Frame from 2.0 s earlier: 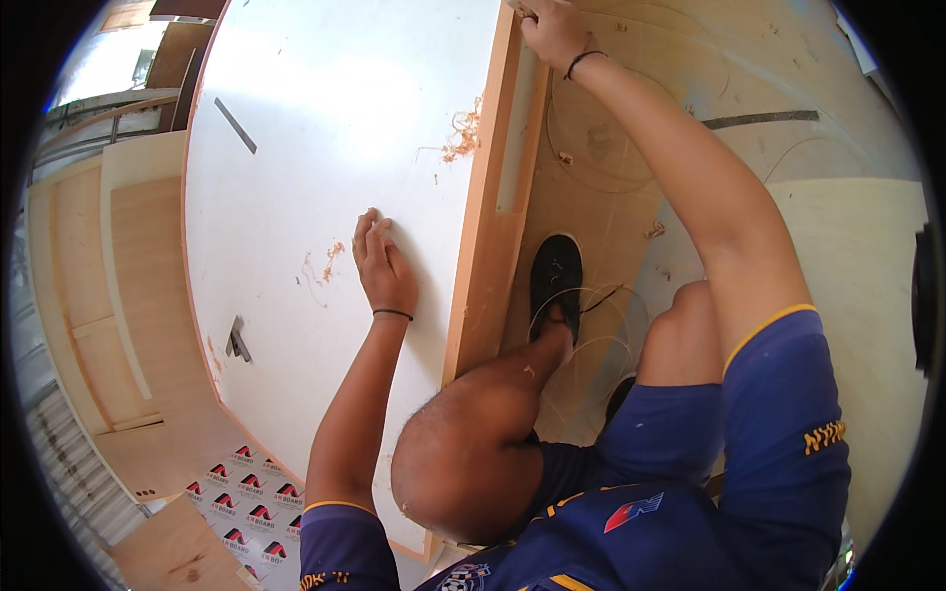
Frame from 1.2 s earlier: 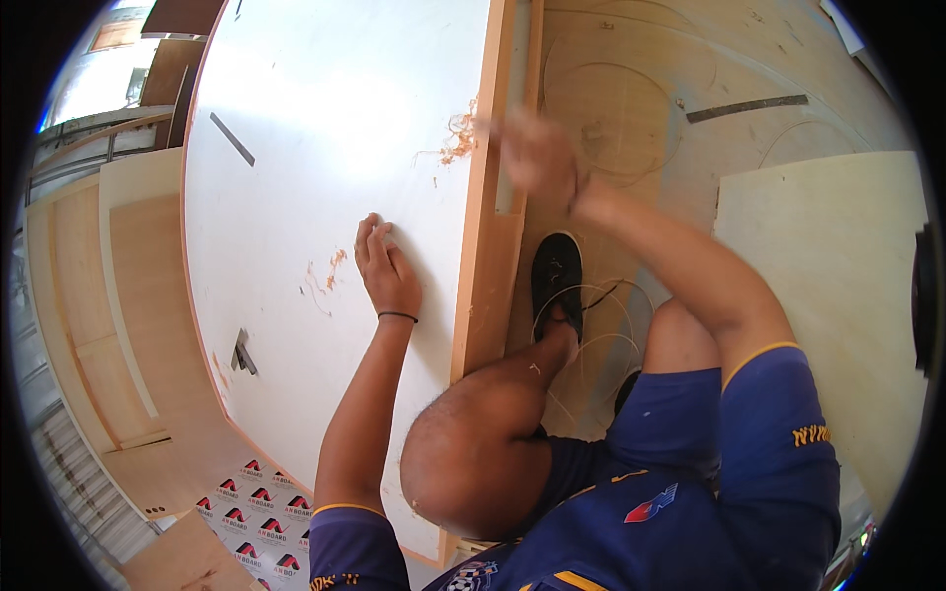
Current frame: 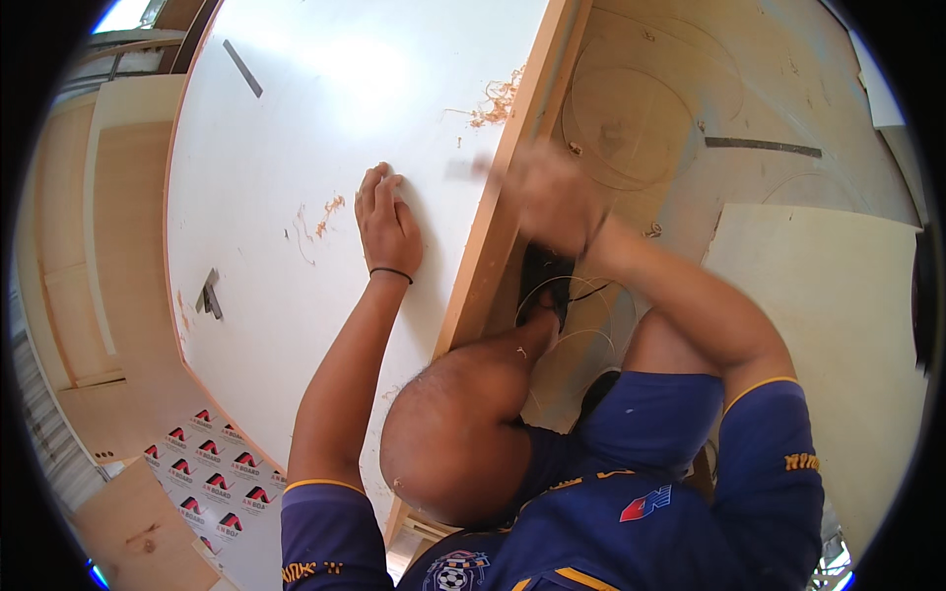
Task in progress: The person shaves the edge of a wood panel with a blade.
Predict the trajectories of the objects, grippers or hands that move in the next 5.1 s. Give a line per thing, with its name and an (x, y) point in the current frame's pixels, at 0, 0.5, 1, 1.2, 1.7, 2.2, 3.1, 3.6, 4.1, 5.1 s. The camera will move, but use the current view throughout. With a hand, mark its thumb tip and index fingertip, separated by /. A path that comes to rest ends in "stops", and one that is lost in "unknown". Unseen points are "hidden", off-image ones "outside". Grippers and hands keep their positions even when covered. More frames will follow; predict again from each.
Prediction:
flat metal blade: (473, 168) (551, 45) (593, 7) (486, 146) (542, 46) (572, 18) (522, 118) (551, 47) (550, 77) (486, 222)
left hand: (395, 201)/(402, 181) (399, 185)/(406, 175) (403, 179)/(409, 170) (389, 191)/(397, 182) (397, 184)/(403, 174) (392, 186)/(402, 172) (390, 186)/(398, 173) (396, 178)/(403, 165) (390, 180)/(400, 167) (383, 182)/(390, 169)
right hand: (524, 188)/(484, 165) (570, 77)/(533, 58) (591, 22)/(567, 5) (528, 168)/(494, 153) (561, 77)/(532, 57) (580, 49)/(557, 30) (548, 145)/(504, 121) (569, 92)/(546, 62) (563, 120)/(548, 91) (513, 242)/(474, 224)

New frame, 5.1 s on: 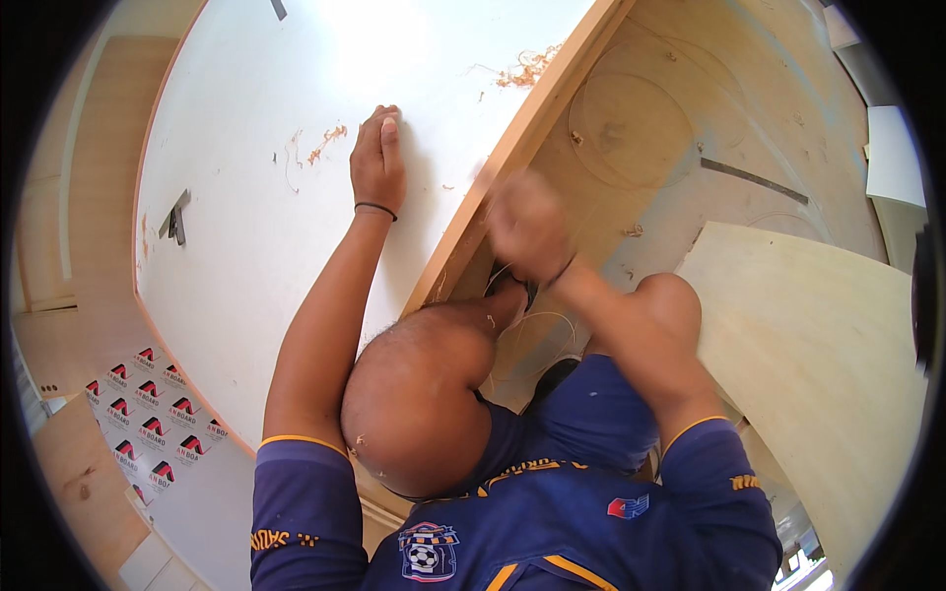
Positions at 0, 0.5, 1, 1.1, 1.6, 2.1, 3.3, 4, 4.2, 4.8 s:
flat metal blade: (483, 177) (459, 220) (435, 281) (504, 177) (445, 255) (607, 145) (713, 128) (853, 71) hidden outside
left hand: (386, 122)/(393, 113) (390, 119)/(398, 112) (387, 118)/(397, 111) (385, 118)/(396, 112) (400, 127)/(394, 113) (485, 179)/(478, 132) (592, 21)/(577, 9) (619, 27)/(603, 14) (616, 26)/(601, 13) outside
right hand: (504, 203)/(472, 176) (495, 236)/(454, 206) (480, 278)/(441, 261) (522, 197)/(493, 165) (477, 263)/(452, 242) (576, 172)/(583, 156) (679, 126)/(685, 118) (820, 63)/(821, 59) (832, 59)/(832, 50) (692, 2)/(687, 4)

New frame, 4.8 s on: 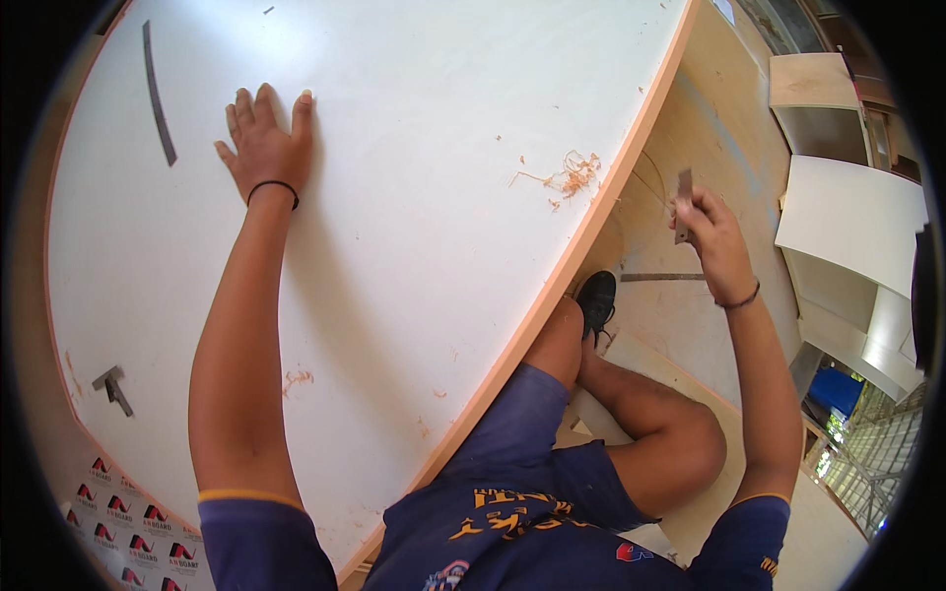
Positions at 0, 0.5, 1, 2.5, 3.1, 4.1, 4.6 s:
flat metal blade: (683, 201) (635, 137) (620, 159) (623, 157) (611, 170) (604, 183) (582, 225)
right hand: (681, 210)/(673, 200) (663, 141)/(642, 135) (653, 158)/(627, 157) (646, 154)/(627, 161) (643, 163)/(620, 171) (633, 183)/(612, 189) (621, 204)/(597, 205)

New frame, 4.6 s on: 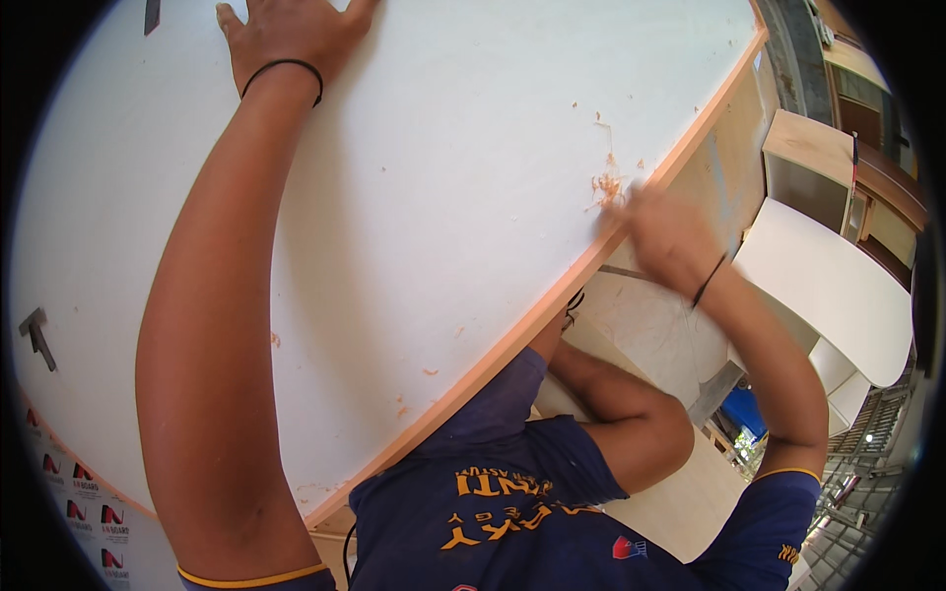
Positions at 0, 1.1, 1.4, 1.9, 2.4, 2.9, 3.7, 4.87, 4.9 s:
flat metal blade: (606, 219) (622, 205) (626, 188) (493, 340) (550, 287) (700, 359) (708, 367) (704, 334) (703, 333)
right hand: (651, 212)/(625, 204) (640, 216)/(626, 208) (643, 218)/(624, 193) (529, 331)/(508, 317) (570, 303)/(567, 297) (692, 368)/(698, 348) (698, 373)/(709, 356) (712, 328)/(721, 313) (711, 329)/(719, 312)

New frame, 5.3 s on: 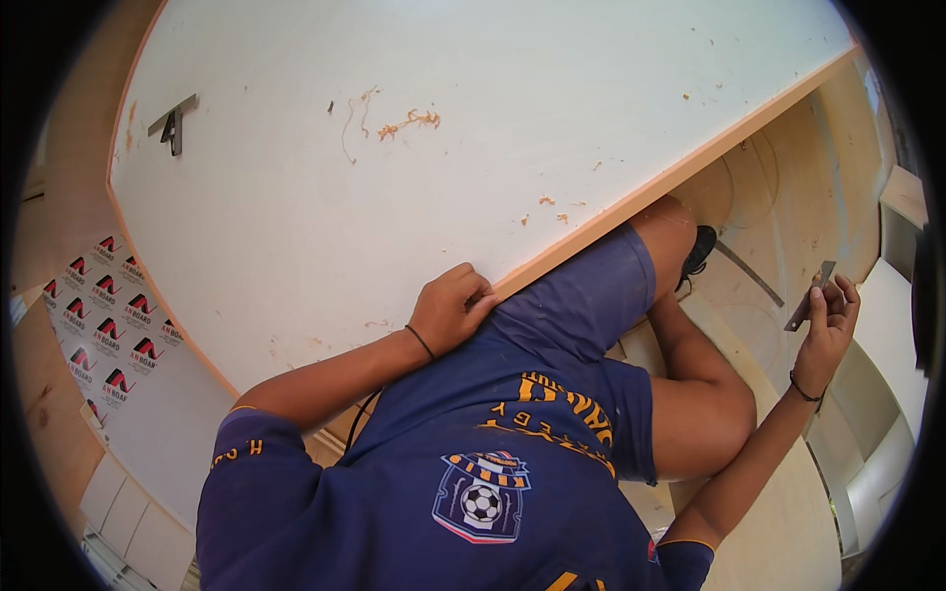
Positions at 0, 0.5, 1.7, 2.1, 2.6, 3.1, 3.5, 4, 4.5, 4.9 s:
flat metal blade: (810, 295) (858, 224) (791, 111) (783, 115) (772, 120) (785, 94) (781, 102) (774, 113) (741, 108) (705, 105)
left hand: (497, 302)/(486, 297) (684, 154)/(695, 129) (739, 25)/outside stops
right hand: (818, 287)/(829, 272) (872, 235)/(870, 210) (789, 111)/(782, 102) (801, 79)/(800, 61) (763, 133)/(767, 117) (781, 109)/(782, 96) (791, 85)/(794, 72) (761, 121)/(765, 111) (801, 83)/(801, 77) (717, 135)/(713, 121)

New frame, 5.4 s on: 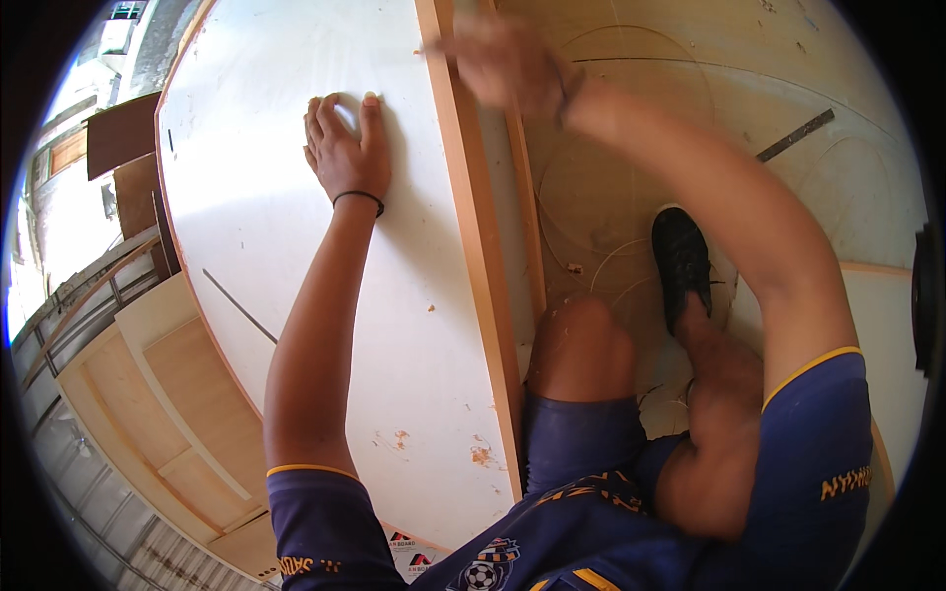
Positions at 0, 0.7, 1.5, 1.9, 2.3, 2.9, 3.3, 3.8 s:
flat metal blade: (435, 49) (455, 193) (490, 370) (438, 68) (409, 73) (463, 34) (492, 254) (486, 373)
right hand: (458, 72)/(423, 65) (482, 193)/(447, 195) (512, 311)/(474, 322) (462, 91)/(426, 74) (456, 111)/(422, 98) (476, 47)/(444, 31) (497, 241)/(473, 235) (514, 317)/(475, 326)

